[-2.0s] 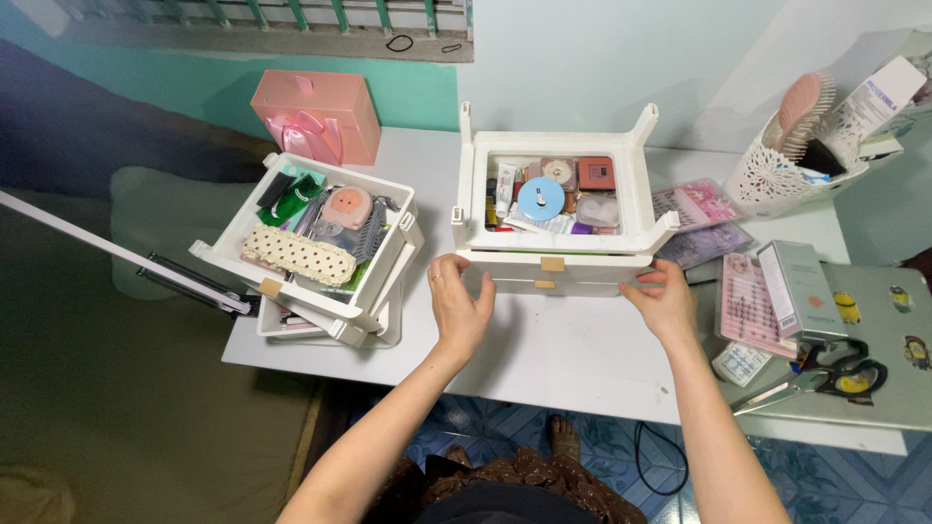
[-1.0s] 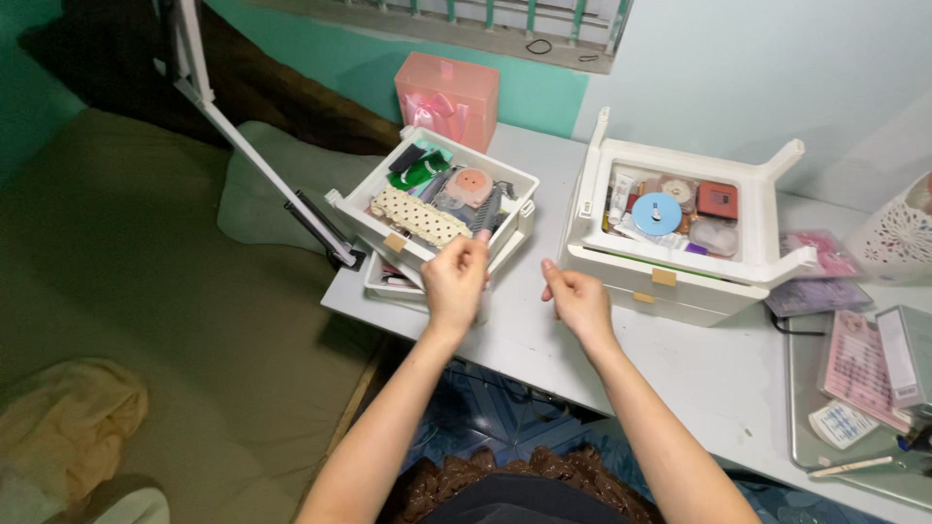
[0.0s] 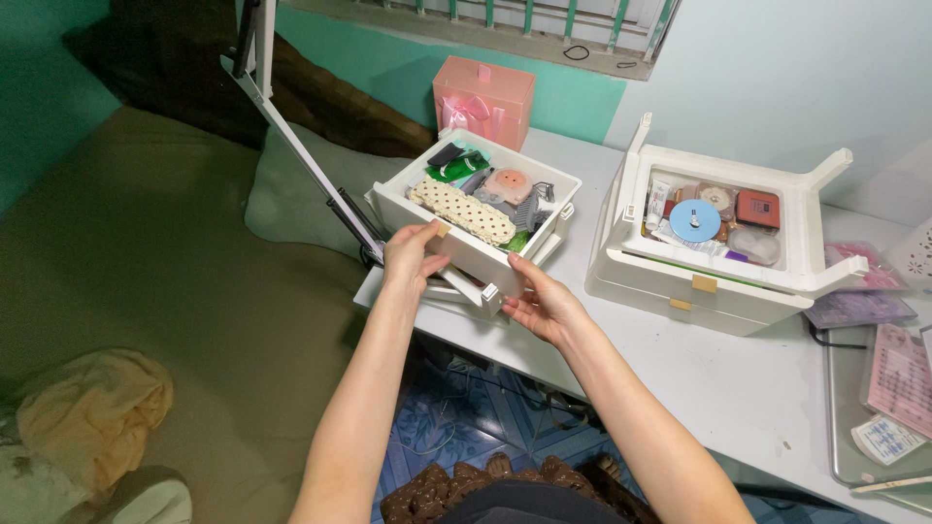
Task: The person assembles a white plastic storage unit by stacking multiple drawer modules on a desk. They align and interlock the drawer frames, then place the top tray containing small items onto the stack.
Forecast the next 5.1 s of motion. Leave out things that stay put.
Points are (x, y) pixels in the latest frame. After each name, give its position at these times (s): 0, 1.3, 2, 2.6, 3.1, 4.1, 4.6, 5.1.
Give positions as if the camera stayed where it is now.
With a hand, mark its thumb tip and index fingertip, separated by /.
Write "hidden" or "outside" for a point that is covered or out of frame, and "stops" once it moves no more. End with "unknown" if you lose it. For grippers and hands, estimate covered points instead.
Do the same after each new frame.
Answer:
white drawer with polka-dot hair clip and accessories: (478, 207) (761, 252) (745, 279) (739, 221) (738, 212) stops
left hand: (434, 220)/(434, 229) (727, 303)/(712, 312) (713, 325)/(700, 330) (700, 267)/(690, 274) (718, 259)/(701, 267) (631, 276)/(611, 225) (611, 283)/(587, 274) (590, 261)/(577, 269)
right hand: (516, 259)/(513, 280) (871, 346)/(826, 347) (850, 347)/(812, 349) (833, 304)/(806, 308) (816, 308)/(813, 311) (765, 317)/(791, 289) (709, 348)/(739, 334) (615, 310)/(617, 328)

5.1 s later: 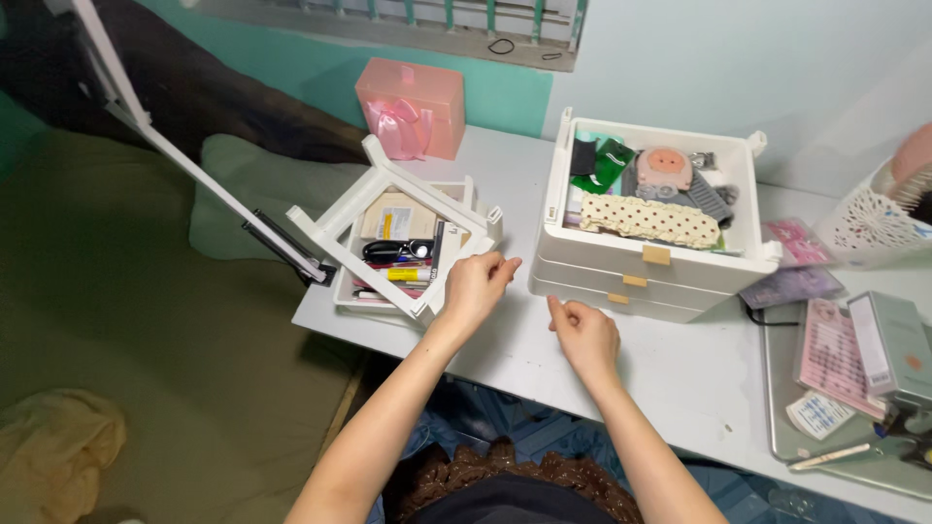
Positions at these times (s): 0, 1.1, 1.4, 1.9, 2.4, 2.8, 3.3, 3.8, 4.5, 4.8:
white plastic frame with four legs: (398, 233) (406, 232) (412, 227) (436, 172) (620, 149) (695, 167) (670, 172) (667, 179) (657, 182) (656, 182)
left hand: (516, 261)/(506, 270) (371, 269)/(373, 271) (372, 263)/(372, 266) (390, 229)/(393, 227) (486, 176)/(472, 160) (533, 169)/(550, 170) (532, 193)/(534, 194) (539, 195)/(539, 199) stops
right hand: (551, 307)/(557, 323) (474, 253)/(478, 268) (479, 238)/(480, 250) (513, 196)/(508, 193) (746, 154)/(724, 155) (865, 153)/(802, 148) (807, 149)/(759, 152) (790, 160)/(765, 168) (774, 173)/(755, 181) (772, 175)/(757, 182)

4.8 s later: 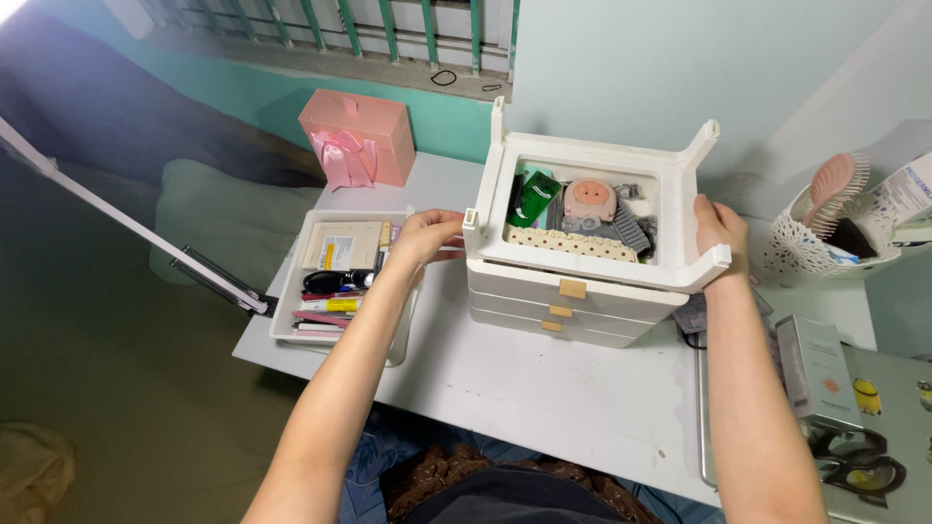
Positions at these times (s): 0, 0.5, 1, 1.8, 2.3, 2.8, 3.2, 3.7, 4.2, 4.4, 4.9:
white drawer with polka-dot hair clip and accessories: (578, 224) (578, 224) (578, 224) (583, 182) (571, 173) (566, 167) stops
white plastic frame with four legs: (585, 207) (585, 207) (584, 207) (585, 173) (579, 166) stops
white stacked drawer unit: (559, 314) (559, 314) (559, 314) (609, 289) (609, 275) (598, 275) stops
left hand: (467, 221)/(467, 223) (486, 160)/(483, 167) (437, 206)/(445, 209) (535, 213)/(496, 218) (482, 188)/(501, 189) (526, 233)/(494, 247) (518, 231)/(495, 242) (521, 235)/(507, 252) (524, 237)/(514, 259) (515, 237)/(492, 249) (689, 260)/(680, 202)
right hand: (702, 196)/(691, 201) (701, 199)/(691, 206) (703, 193)/(706, 173) (713, 184)/(694, 176) (686, 218)/(669, 212) (601, 251)/(582, 276) (582, 227)/(562, 252) (562, 237)/(554, 248) (569, 240)/(562, 252) (600, 265)/(588, 271) (688, 185)/(656, 200)

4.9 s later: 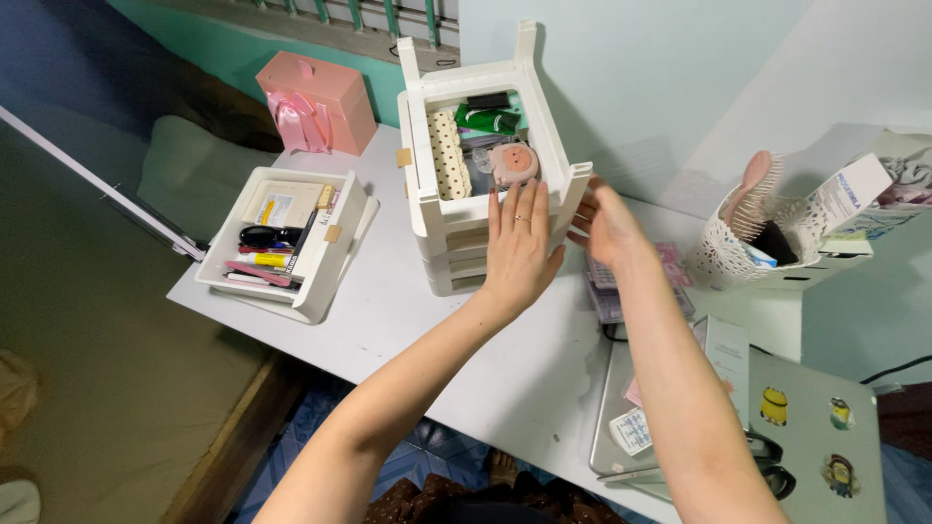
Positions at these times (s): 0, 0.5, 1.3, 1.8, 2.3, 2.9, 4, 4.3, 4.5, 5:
white drawer with polka-dot hair clip and accessories: (475, 148) (475, 148) (445, 154) (433, 166) stops
white plastic frame with four legs: (484, 143) (484, 143) (448, 149) (436, 161) stops
white stacked drawer unit: (473, 256) (473, 256) (435, 267) (408, 267) stops
left hand: (560, 244)/(543, 184) (561, 224)/(547, 186) (495, 270)/(481, 215) (484, 295)/(431, 238) (478, 278)/(446, 240) (482, 284)/(447, 243) (472, 278)/(451, 238) (471, 278)/(449, 237) (470, 277)/(450, 237) (470, 281)/(444, 241)
right hand: (590, 175)/(568, 190) (573, 179)/(553, 186) (513, 206)/(494, 222) (494, 229)/(476, 240) (487, 233)/(475, 237) (491, 235)/(477, 241) (496, 218)/(485, 243) stops

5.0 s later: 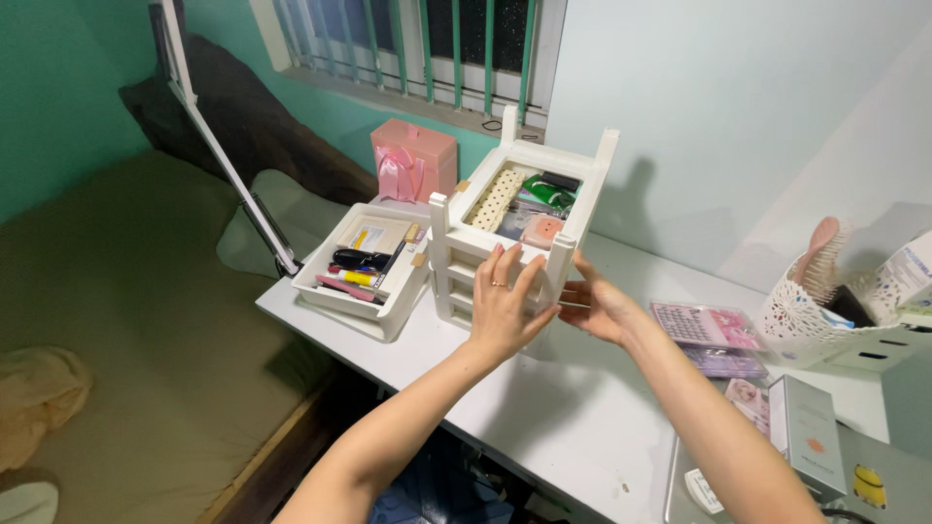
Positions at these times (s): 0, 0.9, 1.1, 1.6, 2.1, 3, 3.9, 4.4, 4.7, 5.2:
white drawer with polka-dot hair clip and accessories: (523, 207) (523, 207) (532, 212) (533, 204) (570, 200) (567, 210) (578, 212) (573, 217) (569, 219) (577, 201)
white plastic frame with four legs: (526, 201) (526, 201) (539, 209) (539, 202) (574, 200) (565, 211) (575, 217) (569, 220) (565, 222) (573, 202)
white stacked drawer unit: (481, 291) (481, 291) (532, 307) (532, 307) (580, 288) (560, 295) (538, 287) (533, 288) (543, 302) (579, 287)
left hand: (551, 304)/(537, 258) (516, 256)/(478, 285) (509, 263)/(469, 301) (508, 257)/(490, 280) (498, 230)/(498, 249) (428, 225)/(465, 232) (443, 182)/(467, 188) (452, 163)/(482, 178) (454, 215)/(456, 227) (637, 318)/(554, 287)
right hand: (581, 253)/(558, 287) (631, 160)/(594, 181) (610, 158)/(580, 177) (611, 162)/(591, 168) (681, 194)/(663, 191) (695, 230)/(663, 243) (670, 253)/(644, 248) (633, 273)/(604, 266) (707, 259)/(677, 266) (681, 229)/(662, 232)

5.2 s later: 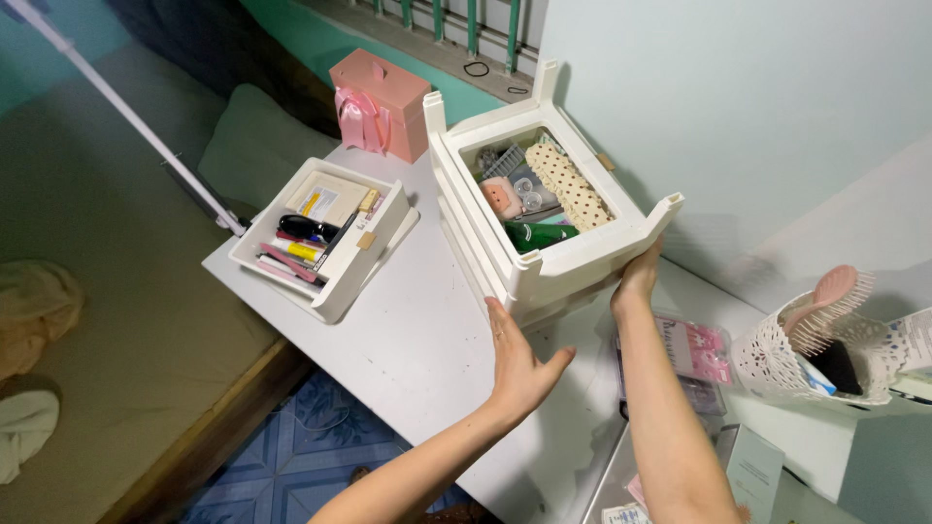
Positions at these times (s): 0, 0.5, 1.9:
white drawer with polka-dot hair clip and accessories: (539, 192) (508, 189) (477, 211)
white plastic frame with four legs: (537, 189) (506, 183) (471, 208)
white stacked drawer unit: (524, 294) (511, 308) (452, 326)
left hand: (569, 351)/(489, 300) (494, 326)/(427, 288) (539, 305)/(518, 262)
right hand: (658, 235)/(642, 229) (622, 264)/(599, 258) (574, 250)/(565, 231)

